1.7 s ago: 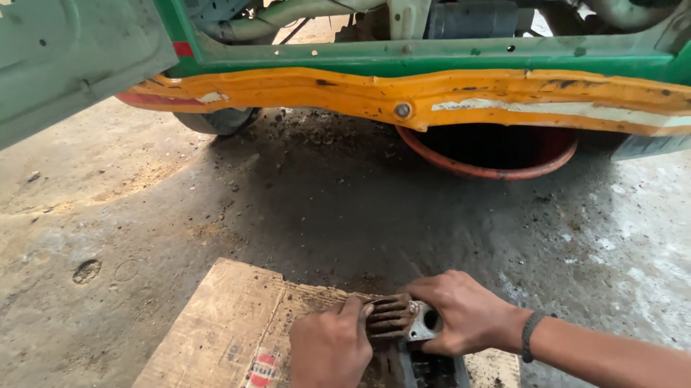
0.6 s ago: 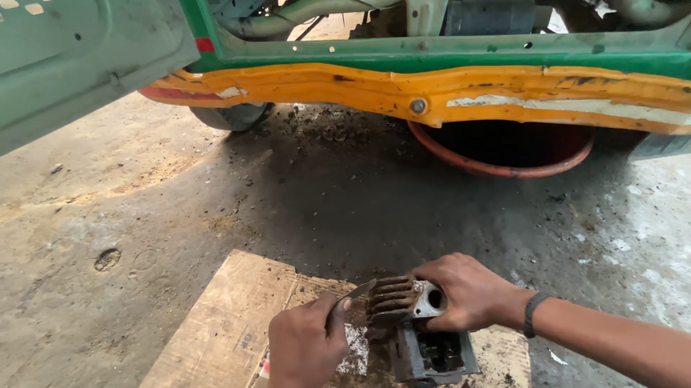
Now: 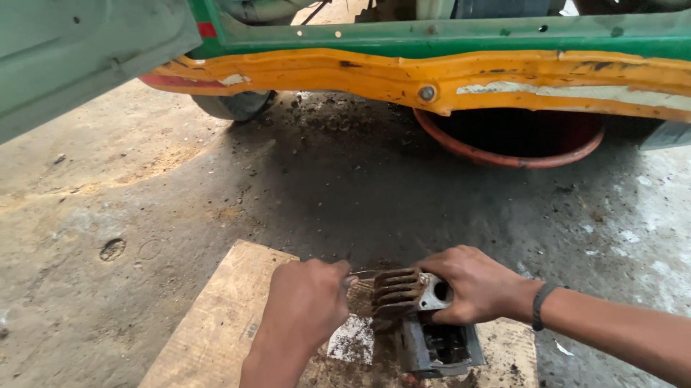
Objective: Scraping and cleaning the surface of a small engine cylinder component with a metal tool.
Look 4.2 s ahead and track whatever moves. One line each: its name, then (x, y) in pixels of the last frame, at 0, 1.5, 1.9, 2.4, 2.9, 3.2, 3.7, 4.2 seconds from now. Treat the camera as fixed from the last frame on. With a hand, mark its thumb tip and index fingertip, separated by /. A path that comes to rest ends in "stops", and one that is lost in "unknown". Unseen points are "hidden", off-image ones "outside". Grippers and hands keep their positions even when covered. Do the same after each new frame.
flat metal scraper blade: (357, 275) (359, 277) (363, 278) (359, 270) (386, 274) (386, 278) (330, 266) (276, 255)
left hand: (337, 280)/(341, 273) (345, 280)/(343, 282) (357, 287)/(347, 284) (355, 278)/(347, 275) (367, 286)/(369, 281) (374, 284)/(368, 284) (384, 298)/(382, 295) (288, 263)/(281, 250)
right hand: (432, 314)/(411, 278) (433, 308)/(422, 279) (429, 306)/(420, 279) (430, 305)/(423, 281) (437, 312)/(404, 247) (437, 320)/(408, 254) (444, 325)/(410, 239) (434, 328)/(407, 242)

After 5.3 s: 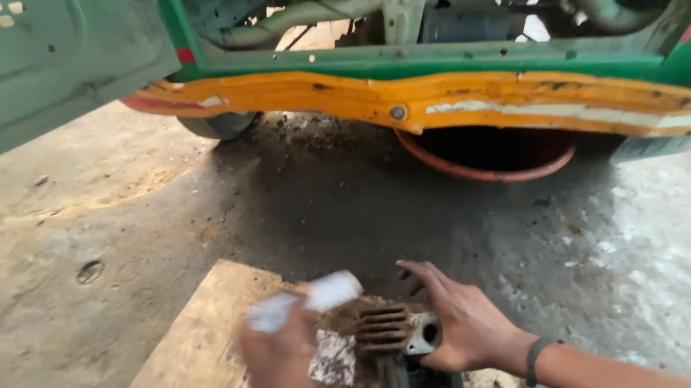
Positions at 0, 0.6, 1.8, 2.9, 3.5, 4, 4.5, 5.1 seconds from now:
finned metal engine cylinder head: (406, 349) (408, 345) (409, 355) (410, 356) (418, 355) (409, 355) (407, 354) (420, 356)
flat metal scraper blade: (306, 301) (338, 313) (363, 320) (287, 316) (353, 316) (333, 300) (327, 303) (363, 312)
left hand: (298, 298)/(294, 301) (341, 311)/(335, 311) (354, 305)/(352, 311) (305, 307)/(297, 300) (372, 313)/(366, 304) (327, 300)/(333, 296) (337, 298)/(327, 294) (369, 305)/(355, 296)
right hand: (427, 360)/(403, 260) (430, 357)/(404, 261) (417, 359)/(388, 259) (422, 358)/(398, 257) (428, 361)/(397, 267) (424, 361)/(396, 278) (423, 360)/(396, 277) (424, 357)/(396, 270)

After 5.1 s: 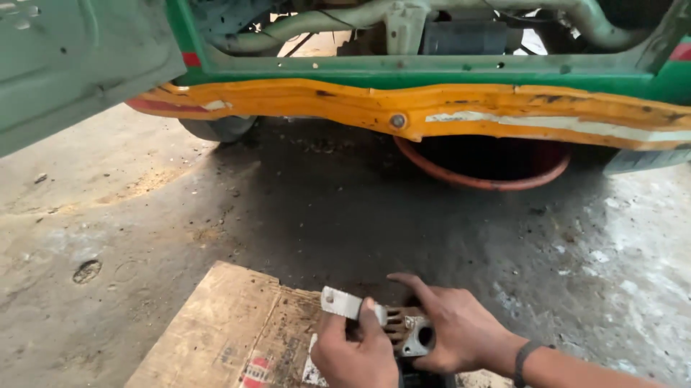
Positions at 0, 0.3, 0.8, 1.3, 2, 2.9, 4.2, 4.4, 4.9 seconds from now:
finned metal engine cylinder head: (410, 351) (405, 345) (406, 340) (399, 320) (390, 296) (402, 312) (395, 328) (420, 327) (404, 334)
flat metal scraper blade: (354, 307) (335, 289) (334, 282) (290, 264) (262, 257) (340, 271) (239, 280) (383, 277) (354, 286)
left hand: (361, 300)/(346, 291) (340, 282)/(335, 281) (344, 279)/(338, 282) (292, 260)/(303, 258) (275, 257)/(278, 255) (334, 266)/(330, 267) (299, 281)/(295, 276) (393, 279)/(390, 276) (360, 276)/(354, 268)
right hand: (414, 352)/(388, 266) (414, 352)/(388, 264) (413, 339)/(396, 280) (410, 318)/(409, 279) (414, 300)/(407, 284) (416, 333)/(408, 293) (417, 341)/(408, 304) (413, 341)/(409, 304) (414, 344)/(404, 308)

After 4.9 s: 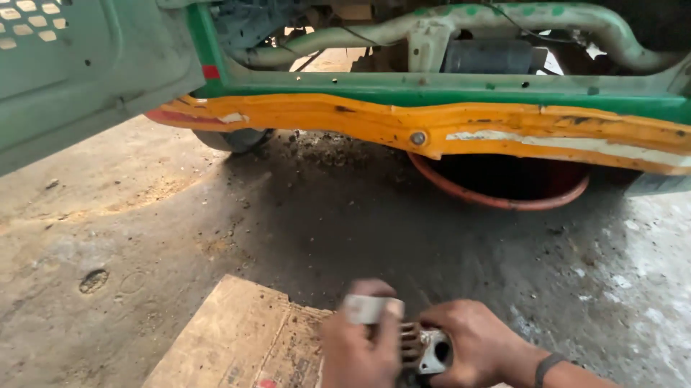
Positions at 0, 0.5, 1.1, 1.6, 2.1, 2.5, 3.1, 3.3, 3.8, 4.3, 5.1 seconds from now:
finned metal engine cylinder head: (421, 360) (419, 355) (419, 344) (425, 329) (427, 331) (425, 333) (430, 343) (427, 343) (429, 347) (431, 347) (431, 336)
flat metal scraper blade: (373, 309) (259, 370) (324, 343) (353, 316) (350, 284) (302, 338) (345, 339) (352, 311) (344, 280) (358, 290) (376, 301)
left hand: (378, 300)/(372, 291) (282, 350)/(284, 347) (334, 347)/(330, 341) (362, 310)/(362, 309) (369, 287)/(369, 286) (325, 338)/(322, 336) (362, 334)/(364, 332) (363, 314)/(364, 310) (351, 317)/(358, 257) (271, 370)/(285, 366) (357, 328)/(361, 308)
right hand: (432, 371)/(421, 332) (442, 364)/(420, 321) (454, 353)/(427, 306) (454, 336)/(436, 301) (449, 340)/(426, 304) (451, 339)/(433, 305) (449, 344)/(427, 304) (448, 344)/(432, 315) (454, 353)/(423, 315) (445, 360)/(411, 294) (428, 344)/(425, 290)

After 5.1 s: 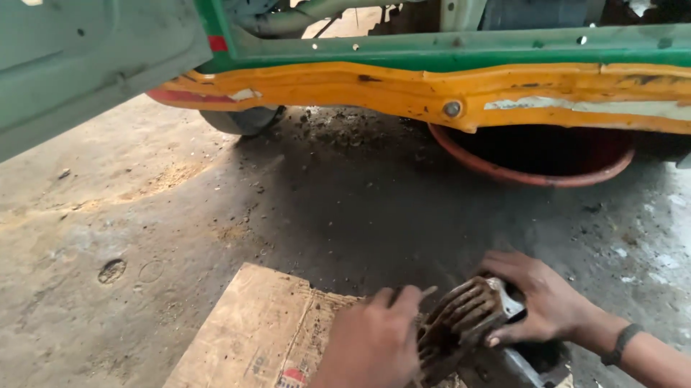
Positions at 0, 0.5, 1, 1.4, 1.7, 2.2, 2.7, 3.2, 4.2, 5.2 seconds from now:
finned metal engine cylinder head: (486, 332) (489, 326) (494, 314) (500, 324) (495, 324) (486, 316) (487, 336) (494, 336) (479, 331) (482, 335)
left hand: (404, 322)/(407, 300) (420, 311)/(430, 288) (419, 297)/(427, 274) (429, 298)/(439, 275) (416, 330)/(419, 287) (367, 349)/(379, 320) (434, 303)/(440, 287) (446, 322)/(450, 294) (414, 329)/(415, 302) (421, 347)/(420, 300)
right hand: (485, 342)/(475, 281) (483, 324)/(488, 269) (487, 321)/(490, 268) (490, 324)/(495, 273) (485, 320)/(491, 268) (479, 303)/(474, 254) (484, 265)/(489, 269) (484, 264)/(486, 265) (478, 259)/(478, 264) (466, 256)/(468, 259)

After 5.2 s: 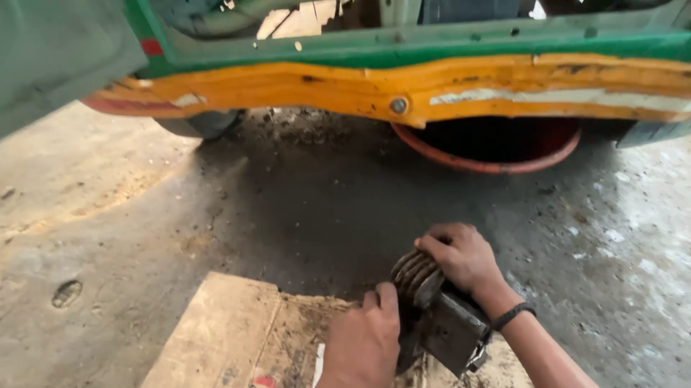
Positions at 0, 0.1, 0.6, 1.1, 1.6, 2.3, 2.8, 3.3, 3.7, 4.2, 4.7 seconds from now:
finned metal engine cylinder head: (438, 313) (426, 308) (416, 307) (422, 304) (428, 314) (445, 312) (442, 313) (445, 311) (442, 309) (440, 307) (439, 314)
flat metal scraper blade: hidden hidden (335, 361) hidden hidden hidden hidden hidden (362, 295) (401, 272) hidden
left hand: (380, 332)/(377, 286) (366, 328)/(363, 289) (331, 349)/(322, 321) (357, 305)/(359, 282) (367, 336)/(367, 308) (383, 322)/(383, 293) (376, 325)/(376, 309) (379, 313)/(379, 297) (378, 330)/(377, 300) (377, 304)/(381, 285) (374, 334)/(378, 317)
right hand: (419, 238)/(423, 241) (405, 239)/(410, 241) (372, 236)/(385, 233) (402, 235)/(408, 231) (419, 238)/(428, 245) (438, 240)/(445, 244) (441, 239)/(448, 244) (442, 239)/(448, 242) (444, 239)/(449, 243) (437, 234)/(442, 233) (430, 234)/(435, 230)

